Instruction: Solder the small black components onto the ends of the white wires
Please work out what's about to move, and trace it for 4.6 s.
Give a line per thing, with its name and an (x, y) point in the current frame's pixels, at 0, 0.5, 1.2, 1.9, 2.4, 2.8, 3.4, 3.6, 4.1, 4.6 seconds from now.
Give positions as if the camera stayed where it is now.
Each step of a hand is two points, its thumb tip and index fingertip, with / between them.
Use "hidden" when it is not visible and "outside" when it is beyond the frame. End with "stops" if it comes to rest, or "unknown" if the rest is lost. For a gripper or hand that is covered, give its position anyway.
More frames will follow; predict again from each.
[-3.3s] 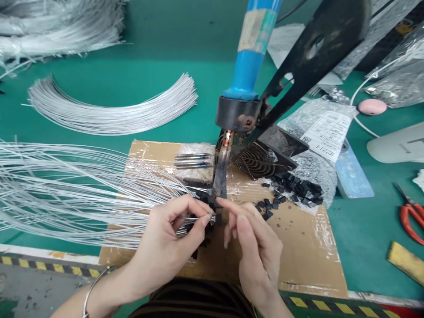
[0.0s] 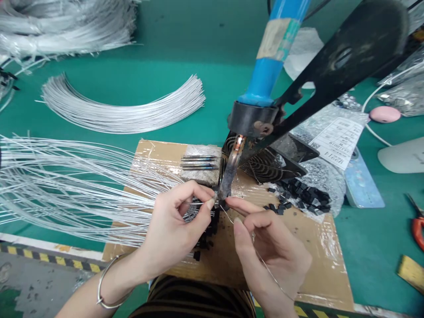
right hand: (233, 224)/(239, 241) (232, 226)/(236, 243) (233, 225)/(237, 243) (232, 224)/(235, 242) (233, 225)/(236, 242) (233, 223)/(234, 240) (230, 224)/(232, 239) stops

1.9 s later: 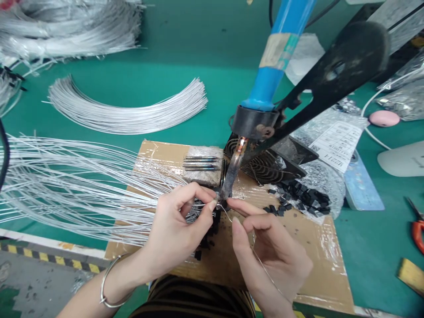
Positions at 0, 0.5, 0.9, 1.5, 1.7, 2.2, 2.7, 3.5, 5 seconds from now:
right hand: (233, 223)/(236, 240) (234, 224)/(237, 241) (234, 223)/(235, 239) (231, 223)/(234, 238) (233, 223)/(234, 238) (231, 224)/(232, 237) (230, 224)/(232, 236) stops

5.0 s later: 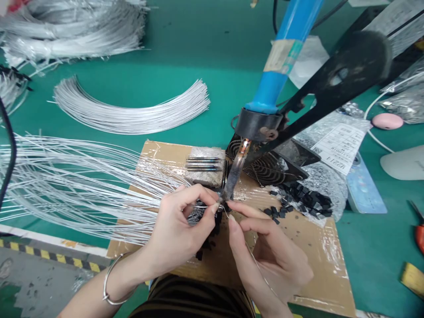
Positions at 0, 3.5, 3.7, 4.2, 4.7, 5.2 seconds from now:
thin silver solder wire: (253, 259) hidden (281, 281) (269, 271) (287, 259) (302, 250)
left hand: (214, 205)/(218, 216) (151, 185)/(167, 171) (181, 182)/(184, 176) (186, 197)/(194, 202) (164, 168)/(167, 170) (170, 125)/(166, 125)
right hand: (232, 223)/(232, 234) (302, 244)/(269, 230) (249, 235)/(224, 239) (237, 229)/(214, 235) (278, 218)/(250, 220) (294, 221)/(271, 225)

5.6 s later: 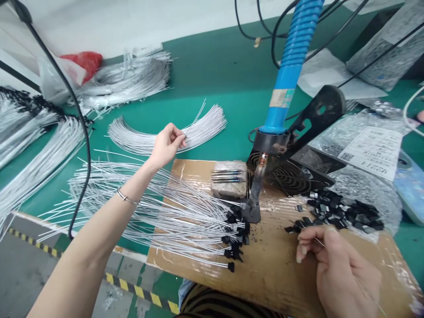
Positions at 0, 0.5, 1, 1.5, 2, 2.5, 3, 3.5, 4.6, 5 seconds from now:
thin silver solder wire: (344, 268) (349, 274) (313, 266) (278, 258) (281, 266) (288, 261) (292, 254) (285, 251) (288, 249) (289, 250)
pair of white wires: (166, 141) (167, 138) (156, 183) (166, 190) (164, 198) (165, 186) (171, 172) (170, 168) stops
left hand: (184, 138)/(182, 139) (187, 129)/(185, 135) (185, 208)/(176, 216) (200, 219)/(197, 231) (211, 234)/(217, 233) (240, 232)/(236, 244) (239, 224)/(235, 233) (239, 223)/(234, 235) (239, 224)/(236, 236) (239, 226)/(237, 238)
right hand: (324, 232)/(300, 239) (320, 229)/(298, 239) (298, 240)/(279, 250) (241, 242)/(248, 259) (245, 243)/(248, 264) (265, 232)/(253, 239) (263, 227)/(251, 224) (248, 229)/(242, 226) (253, 226)/(245, 231) (252, 225)/(246, 232)

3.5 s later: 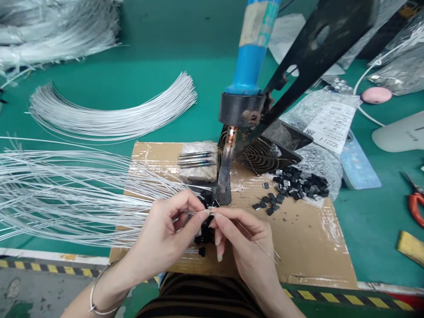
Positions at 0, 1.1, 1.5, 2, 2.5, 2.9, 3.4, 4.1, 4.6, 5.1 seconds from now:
thin silver solder wire: (252, 236) (254, 235) (255, 235) (256, 237) (257, 240) (256, 239) (255, 238) (261, 235) (258, 239) (286, 246)
right hand: (216, 217)/(210, 215) (220, 215)/(213, 221) (220, 214)/(214, 221) (220, 214)/(214, 222) (219, 214)/(212, 222) (218, 216)/(212, 212) (216, 215)/(212, 216) (217, 221)/(216, 227) (220, 218)/(214, 223) (275, 214)/(231, 217)

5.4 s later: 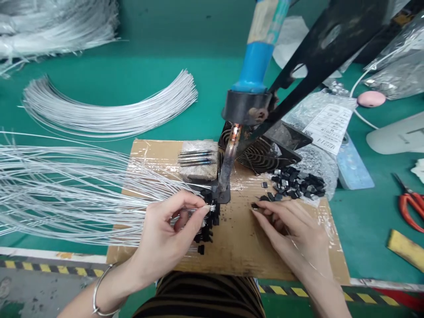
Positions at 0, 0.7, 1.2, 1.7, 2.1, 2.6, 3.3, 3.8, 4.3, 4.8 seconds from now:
thin silver solder wire: (296, 247) (301, 239) (264, 234) (260, 235) (257, 235) (261, 241) (267, 248) (267, 240) stops
pair of white wires: (111, 153) (113, 151) (113, 150) (117, 151) (116, 151) (117, 149) (118, 149) stops
small black component: (254, 206) (255, 206) (220, 209) (219, 211) (219, 212) (219, 211) (218, 200) (218, 195) stops
left hand: (204, 208)/(207, 214) (202, 208)/(205, 215) (207, 216)/(209, 224) (211, 215)/(213, 225) (211, 216)/(215, 225) (213, 212)/(214, 221) (212, 203)/(213, 211) (213, 196)/(212, 202) stops
right hand: (260, 211)/(256, 207) (254, 209)/(256, 208) (224, 208)/(223, 208) (220, 213)/(221, 211) (221, 214)/(222, 211) (238, 211)/(225, 199) (237, 217)/(244, 235) (234, 212)/(244, 228) stops

